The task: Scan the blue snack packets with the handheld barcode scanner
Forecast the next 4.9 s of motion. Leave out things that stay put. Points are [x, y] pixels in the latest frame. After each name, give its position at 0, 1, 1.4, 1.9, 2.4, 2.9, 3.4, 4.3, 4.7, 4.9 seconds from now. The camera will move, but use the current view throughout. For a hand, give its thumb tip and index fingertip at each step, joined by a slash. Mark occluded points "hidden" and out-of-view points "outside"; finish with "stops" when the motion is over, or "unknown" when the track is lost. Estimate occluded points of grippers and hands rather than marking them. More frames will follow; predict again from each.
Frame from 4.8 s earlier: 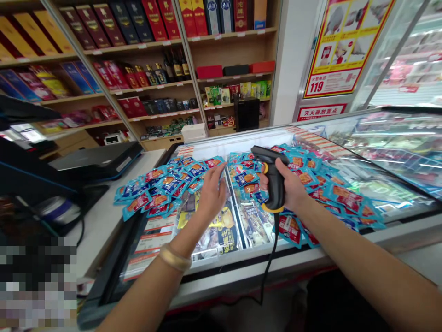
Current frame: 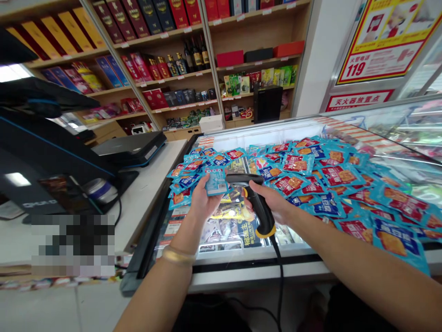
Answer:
black and yellow barcode scanner: [258, 201] [267, 195] [343, 173] [338, 175] [264, 187] [266, 192] stops
blue snack packet with red label: [216, 181] [217, 179] [292, 168] [291, 176] hidden hidden hidden hidden hidden hidden
blue snack packet with navy label: hidden hidden [222, 184] [222, 184] [223, 185] [223, 185] [229, 188] [223, 175] [227, 173] [228, 174]
left hand: [210, 175]/[217, 172] [210, 168]/[219, 167] [299, 174]/[296, 154] [283, 178]/[279, 158] [232, 193]/[226, 175] [228, 189]/[222, 174] [237, 194]/[233, 185] [221, 174]/[217, 172] [229, 174]/[223, 175] [228, 173]/[225, 170]
right hand: [247, 180]/[244, 196] [260, 173]/[253, 189] [348, 150]/[332, 167] [342, 150]/[328, 168] [257, 167]/[254, 182] [260, 171]/[257, 188] stops

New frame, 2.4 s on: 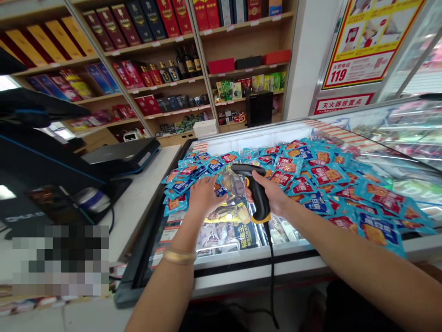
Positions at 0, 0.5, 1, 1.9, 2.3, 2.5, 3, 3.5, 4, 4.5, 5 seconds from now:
black and yellow barcode scanner: [257, 189] [259, 193] [259, 194] [260, 192] [259, 194] [260, 194] [296, 173] [335, 172] [294, 168] [258, 187] [260, 189]
blue snack packet with navy label: [218, 189] [218, 188] [224, 191] [217, 179] [221, 177] [221, 177] [252, 170] [298, 180] hidden hidden hidden
left hand: [228, 196]/[221, 179] [224, 192]/[217, 178] [232, 197]/[228, 188] [216, 178]/[212, 176] [223, 178]/[218, 179] [223, 176]/[220, 174] [252, 175]/[254, 164] [303, 194]/[295, 168] [225, 179]/[220, 165] [218, 190]/[216, 178] [208, 172]/[211, 168]
right hand: [250, 170]/[248, 185] [252, 174]/[251, 190] [253, 174]/[249, 190] [256, 174]/[250, 188] [254, 174]/[250, 190] [254, 174]/[249, 190] [298, 152]/[286, 167] [341, 151]/[325, 165] [296, 147]/[286, 164] [254, 168]/[249, 181] [256, 170]/[250, 184]

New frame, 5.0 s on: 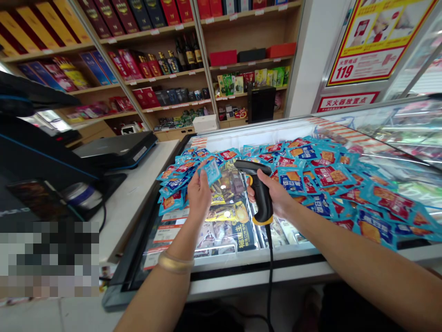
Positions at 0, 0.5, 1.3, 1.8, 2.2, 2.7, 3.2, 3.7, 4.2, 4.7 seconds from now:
black and yellow barcode scanner: [260, 189] [261, 190] [275, 170] [354, 168] [336, 166] [260, 178] [259, 189] stops
blue snack packet: [210, 172] [223, 173] [233, 167] [297, 177] hidden hidden hidden hidden hidden hidden
blue snack packet with red label: hidden hidden hidden hidden hidden [186, 168] [211, 172] [213, 167] [224, 173] [225, 171]
left hand: [205, 169]/[209, 165] [220, 174]/[218, 182] [237, 169]/[238, 169] [306, 188]/[304, 172] [263, 169]/[260, 157] [194, 172]/[182, 163] [213, 180]/[208, 169] [209, 171]/[206, 187] [221, 181]/[218, 191] [219, 181]/[219, 191]
right hand: [257, 169]/[250, 184] [258, 170]/[249, 184] [277, 146]/[265, 164] [363, 145]/[343, 160] [345, 141]/[326, 157] [259, 156]/[253, 172] [256, 169]/[251, 184] stops

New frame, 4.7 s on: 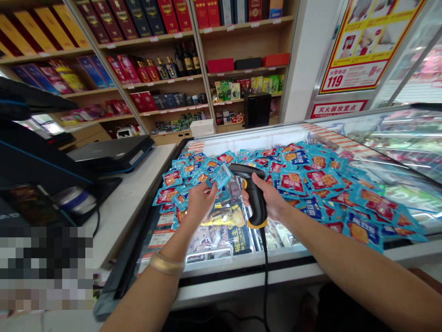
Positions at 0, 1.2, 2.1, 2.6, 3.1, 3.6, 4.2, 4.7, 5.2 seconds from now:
black and yellow barcode scanner: [255, 193] [332, 175] [266, 192] [267, 192] [268, 193] [266, 197] [278, 183] [342, 174] [331, 167]
blue snack packet with red label: [221, 176] [271, 171] hidden hidden hidden hidden hidden hidden hidden
blue snack packet with navy label: hidden [218, 190] [213, 186] [213, 177] [215, 174] [222, 180] [234, 171] [300, 181] [299, 174]
left hand: [216, 185]/[215, 196] [262, 184]/[270, 166] [218, 193]/[210, 173] [210, 184]/[214, 172] [219, 176]/[214, 181] [222, 184]/[215, 196] [233, 178]/[235, 171] [305, 197]/[299, 175] [305, 190]/[298, 168]
right hand: [251, 173]/[245, 188] [338, 151]/[322, 167] [262, 170]/[254, 187] [265, 172]/[256, 187] [267, 173]/[256, 188] [261, 177]/[250, 192] [277, 161]/[264, 177] [351, 153]/[330, 166] [336, 147]/[321, 161]

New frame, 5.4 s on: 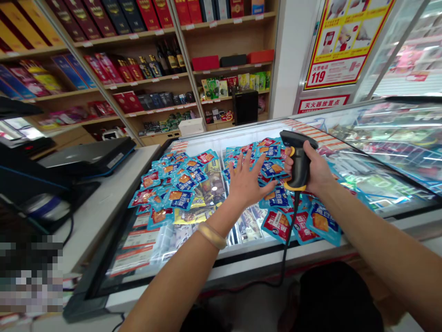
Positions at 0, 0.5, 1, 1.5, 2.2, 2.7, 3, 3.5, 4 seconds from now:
black and yellow barcode scanner: [300, 160] [231, 182] [230, 195] [230, 199] [229, 204] [238, 186] [288, 164] [304, 166] [241, 178]
blue snack packet with navy label: [180, 198] [180, 198] [186, 185] [185, 183] [186, 184] [196, 178] [247, 163] [267, 164] hidden
left hand: [272, 183]/[264, 155] [189, 208]/[191, 183] [193, 194]/[189, 176] [176, 174]/[195, 179] [176, 174]/[193, 179] [202, 174]/[208, 172] [252, 167]/[248, 155] [269, 169]/[264, 157] [198, 178]/[192, 167]
right hand: [304, 138]/[291, 153] [225, 162]/[222, 179] [223, 175]/[221, 190] [221, 180]/[220, 196] [215, 187]/[218, 202] [233, 164]/[228, 181] [289, 142]/[278, 157] [307, 146]/[297, 161] [235, 155]/[232, 173]

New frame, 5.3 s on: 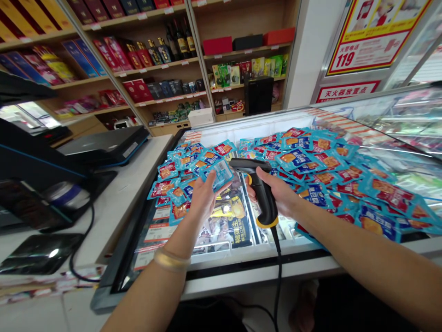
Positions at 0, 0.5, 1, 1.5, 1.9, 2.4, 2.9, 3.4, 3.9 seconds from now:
black and yellow barcode scanner: [262, 189] [262, 189] [266, 181] [352, 160] [353, 161] [269, 176] [264, 189] [264, 191] [263, 193]
blue snack packet with navy label: [219, 175] [220, 175] [223, 171] [295, 149] [295, 156] hidden hidden hidden hidden
blue snack packet with navy label: hidden hidden hidden [214, 167] [214, 167] [214, 167] [218, 173] [225, 178] [213, 169]
left hand: [218, 169]/[216, 167] [218, 169]/[218, 168] [224, 168]/[223, 165] [300, 159]/[297, 141] [299, 172]/[288, 145] [218, 173]/[210, 158] [220, 180]/[214, 166] [229, 187]/[223, 171] [205, 163]/[217, 165]
right hand: [254, 166]/[249, 183] [253, 166]/[249, 184] [262, 155]/[255, 173] [360, 131]/[340, 151] [361, 134]/[342, 153] [264, 150]/[256, 170] [256, 166]/[249, 183] [255, 169]/[249, 185] [255, 171]/[249, 188]

